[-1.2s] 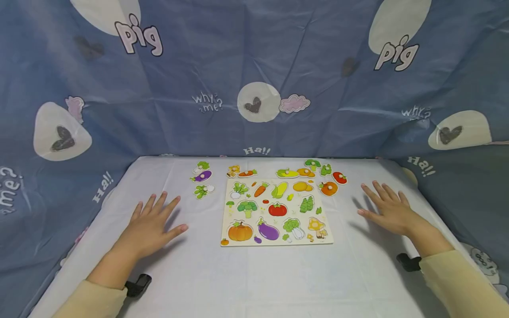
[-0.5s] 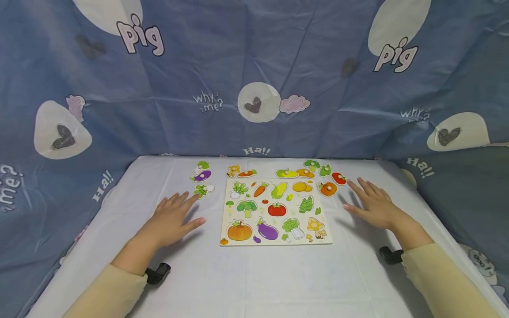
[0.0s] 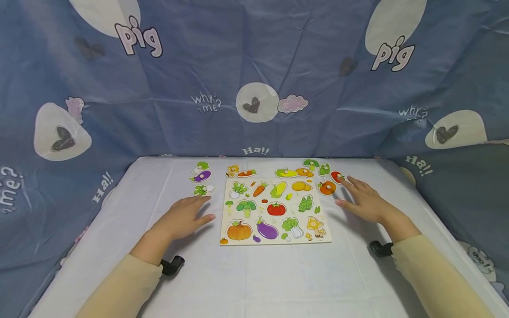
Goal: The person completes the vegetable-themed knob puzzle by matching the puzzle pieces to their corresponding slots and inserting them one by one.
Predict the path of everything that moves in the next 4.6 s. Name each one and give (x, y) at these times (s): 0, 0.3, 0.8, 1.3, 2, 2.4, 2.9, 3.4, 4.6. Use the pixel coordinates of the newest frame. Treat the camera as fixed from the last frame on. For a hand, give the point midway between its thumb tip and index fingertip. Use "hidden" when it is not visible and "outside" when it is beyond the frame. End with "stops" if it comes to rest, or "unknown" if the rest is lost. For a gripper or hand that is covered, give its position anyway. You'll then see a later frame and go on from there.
orange pumpkin puzzle piece: (327, 187) (327, 187) (327, 187) (327, 187) (326, 188) (326, 189) (327, 190) (333, 191) (307, 205)
left hand: (207, 206) (211, 204) (216, 203) (221, 203) stops
right hand: (332, 189) (328, 188) (325, 186) (322, 184) (320, 188) (321, 189) (322, 189) (327, 191) (303, 205)

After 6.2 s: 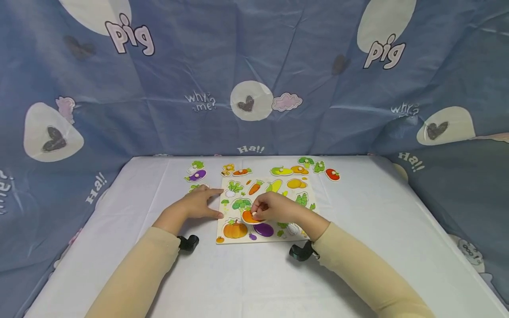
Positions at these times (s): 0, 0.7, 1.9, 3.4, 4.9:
orange pumpkin puzzle piece: (253, 216) (238, 226) (233, 230) stops
right hand: (248, 217) (233, 226) (228, 230) (257, 206) (322, 166)

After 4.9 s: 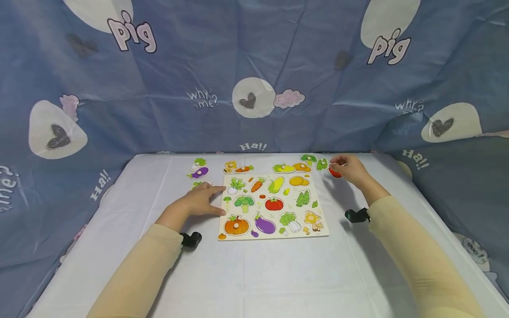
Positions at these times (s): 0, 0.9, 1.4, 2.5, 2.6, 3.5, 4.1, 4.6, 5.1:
red tomato puzzle piece: (336, 172) (335, 172) (335, 172) (335, 172) (336, 172) (317, 177) (291, 189) (281, 195) (275, 202)
right hand: (324, 164) (328, 168) (330, 171) (330, 170) (330, 170) (310, 176) (285, 189) (274, 195) (268, 200)

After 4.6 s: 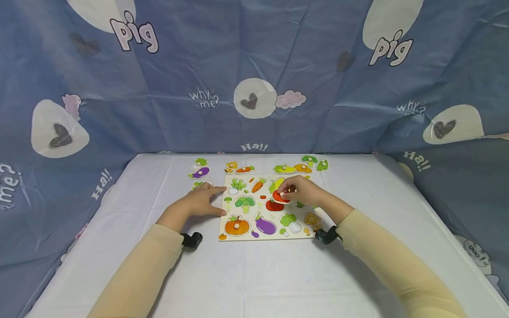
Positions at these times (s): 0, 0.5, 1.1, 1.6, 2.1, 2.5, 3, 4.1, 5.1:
red tomato puzzle piece: (282, 196) (275, 202) stops
right hand: (275, 196) (269, 201) (268, 204) (267, 205) (268, 203) (280, 195) (298, 186) (319, 166) (317, 165)

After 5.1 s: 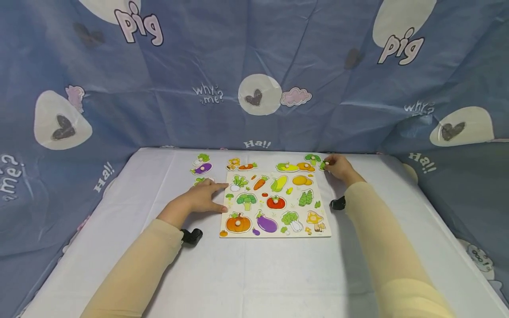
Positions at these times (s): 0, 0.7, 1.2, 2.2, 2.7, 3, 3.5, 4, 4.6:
green pea pod puzzle piece: (324, 165) (324, 168) (324, 170) (320, 182) (313, 190) (308, 196) (306, 199) stops
right hand: (320, 164) (321, 167) (321, 167) (315, 179) (309, 187) (303, 192) (300, 197) stops

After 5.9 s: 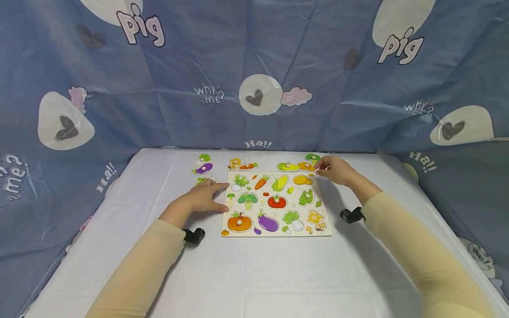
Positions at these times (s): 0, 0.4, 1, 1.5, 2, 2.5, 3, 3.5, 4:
green broccoli puzzle piece: (313, 157) (313, 157) (313, 157) (312, 159) (312, 161) (318, 166) (320, 169) (321, 171) (314, 177)
right hand: (311, 171) (310, 161) (310, 157) (307, 158) (308, 162) (314, 166) (317, 168) (318, 170) (310, 176)

